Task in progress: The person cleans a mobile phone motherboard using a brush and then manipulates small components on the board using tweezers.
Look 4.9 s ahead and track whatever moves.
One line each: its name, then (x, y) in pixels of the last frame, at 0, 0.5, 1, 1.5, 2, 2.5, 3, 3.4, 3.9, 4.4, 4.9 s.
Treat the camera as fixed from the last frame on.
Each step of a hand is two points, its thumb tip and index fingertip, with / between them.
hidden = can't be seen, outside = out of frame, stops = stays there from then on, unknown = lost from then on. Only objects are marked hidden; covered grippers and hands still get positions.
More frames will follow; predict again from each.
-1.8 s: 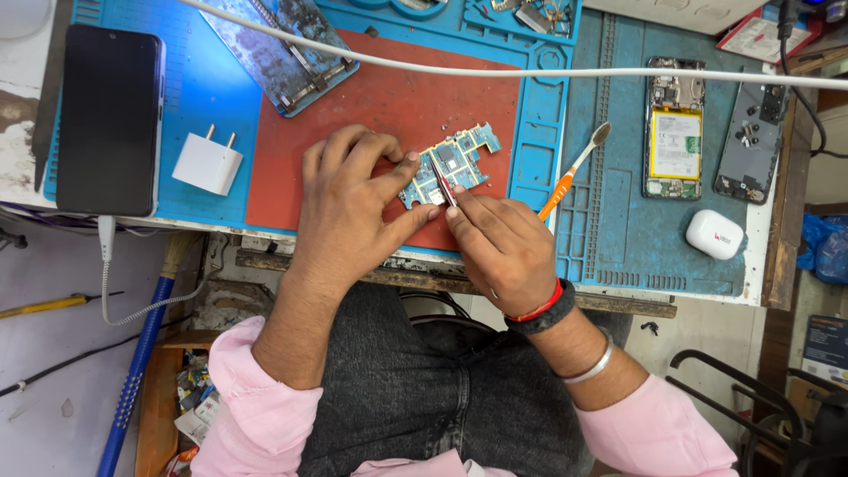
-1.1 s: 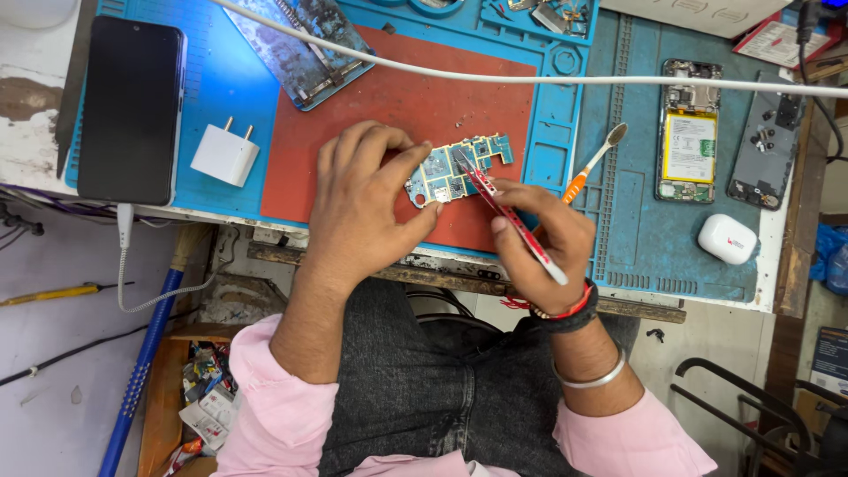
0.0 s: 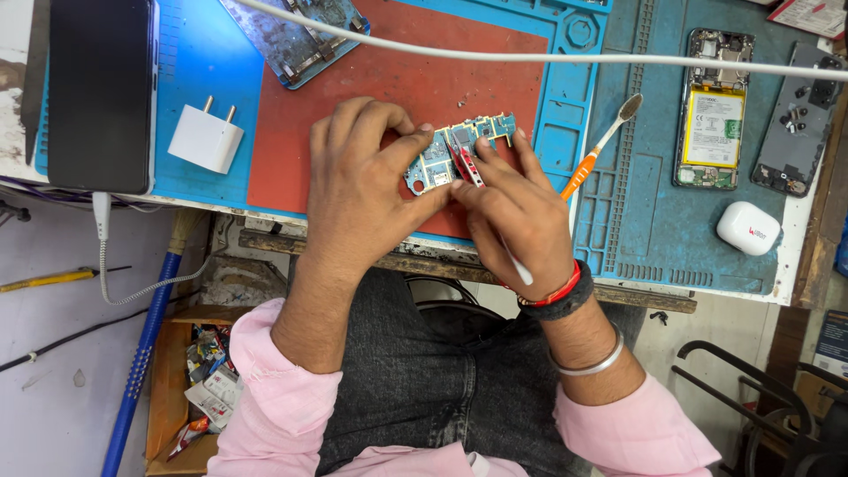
red and silver tweezers: (489, 207) (478, 206) (478, 193) (494, 207) (498, 207) (480, 211) (489, 214) (493, 214) (485, 212) (522, 206) (545, 197)
right hand: (477, 205)/(461, 191) (467, 204)/(456, 191) (463, 198)/(454, 183) (469, 189)/(467, 171) (472, 188)/(465, 179) (459, 199)/(454, 192) (467, 197)/(461, 192) (471, 198)/(467, 193) (463, 197)/(454, 188) (492, 194)/(482, 184) (507, 187)/(520, 149)

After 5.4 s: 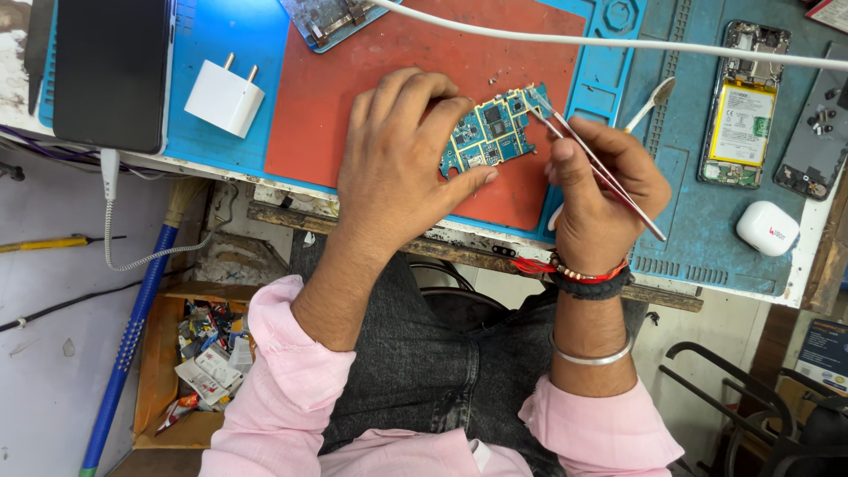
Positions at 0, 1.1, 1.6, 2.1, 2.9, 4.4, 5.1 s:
red and silver tweezers: (596, 170) (570, 175) (559, 185) (560, 184) (572, 191) stops
right hand: (559, 143)/(571, 127) (531, 152)/(540, 140) (515, 157)/(524, 149) (516, 154)/(525, 151) (521, 155)/(526, 152) (526, 166)/(530, 148) (530, 165)/(530, 151)

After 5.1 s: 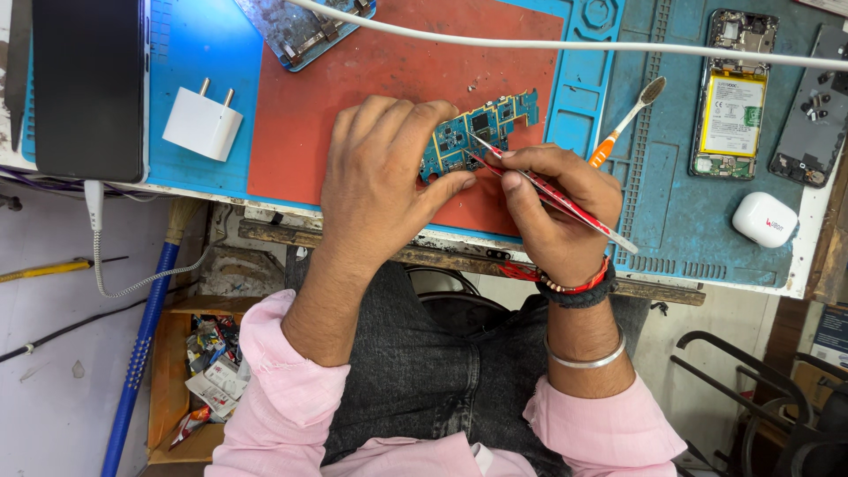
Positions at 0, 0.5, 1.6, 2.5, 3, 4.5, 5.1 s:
red and silver tweezers: (553, 195) (533, 212) (531, 215) (535, 213) (537, 213) (533, 222) (571, 200)
right hand: (511, 171)/(510, 157) (485, 181)/(498, 174) (481, 185)/(492, 171) (490, 182)/(497, 173) (493, 180)/(499, 168) (490, 185)/(496, 178) (531, 176)/(543, 154)

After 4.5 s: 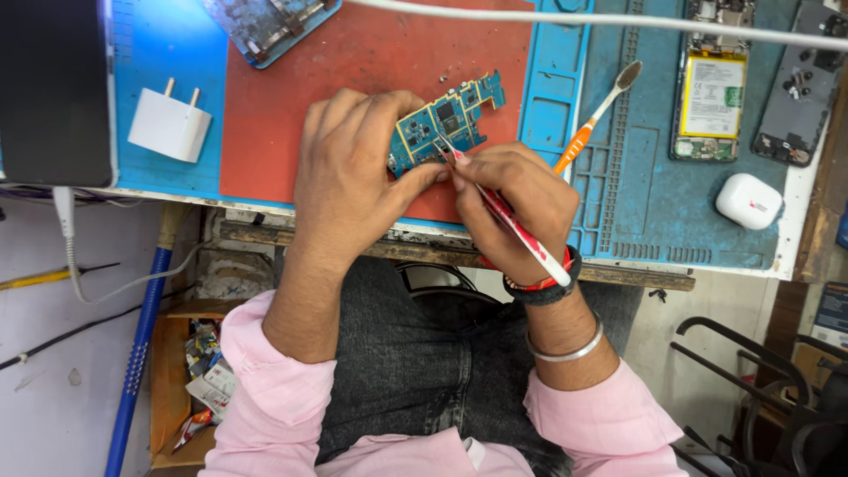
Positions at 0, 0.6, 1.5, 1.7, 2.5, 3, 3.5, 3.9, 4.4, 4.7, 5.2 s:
red and silver tweezers: (505, 212) (543, 188) (532, 193) (531, 191) (533, 192) (531, 191) (533, 187) (530, 192) (528, 195) stops
right hand: (460, 176)/(464, 169) (501, 165)/(512, 142) (500, 160)/(494, 140) (499, 160)/(494, 139) (503, 161)/(499, 139) (498, 160)/(494, 138) (504, 157)/(498, 141) (498, 160)/(493, 142) (500, 159)/(492, 143) (503, 162)/(496, 143) (502, 165)/(496, 152)

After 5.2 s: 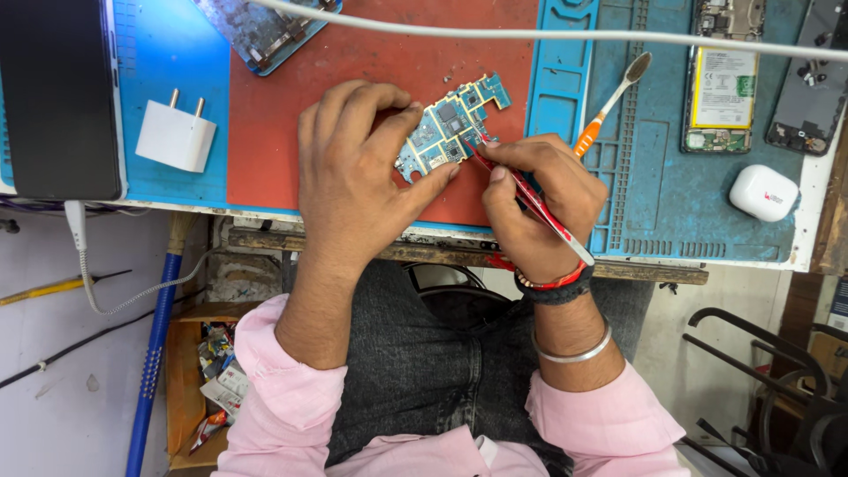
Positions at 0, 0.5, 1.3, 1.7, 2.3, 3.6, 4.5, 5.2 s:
right hand: (505, 167)/(499, 153) (500, 168)/(495, 155) (501, 166)/(497, 155) (497, 169)/(493, 158) (501, 150)/(499, 143) (490, 158)/(486, 151) stops

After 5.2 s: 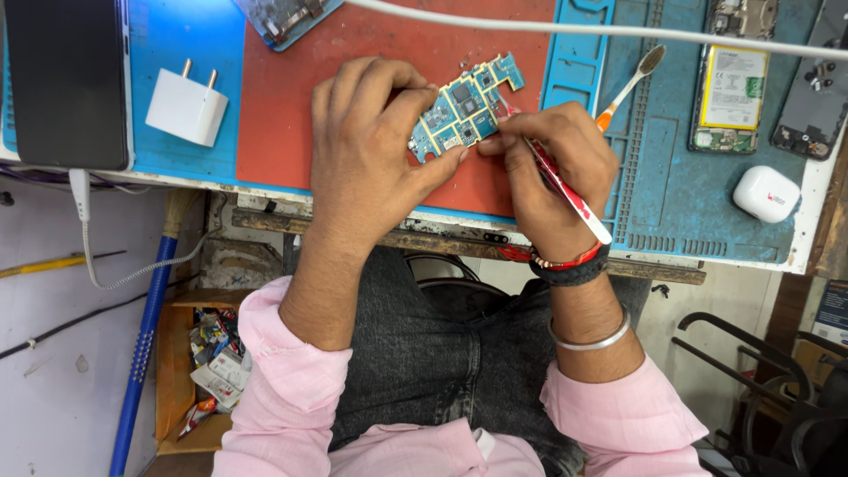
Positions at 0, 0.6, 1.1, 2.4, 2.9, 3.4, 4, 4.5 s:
red and silver tweezers: (554, 174) (564, 171) (560, 171) outside outside outside (599, 109) (563, 130)
left hand: (458, 152)/(432, 102) (460, 151)/(436, 104) (458, 153)/(432, 103) (455, 156)/(431, 99) (456, 153)/(431, 98) (457, 153)/(430, 101) (460, 156)/(441, 88) (455, 146)/(443, 129)
right hand: (515, 137)/(505, 128) (512, 136)/(509, 128) (516, 131)/(507, 123) outside outside unknown

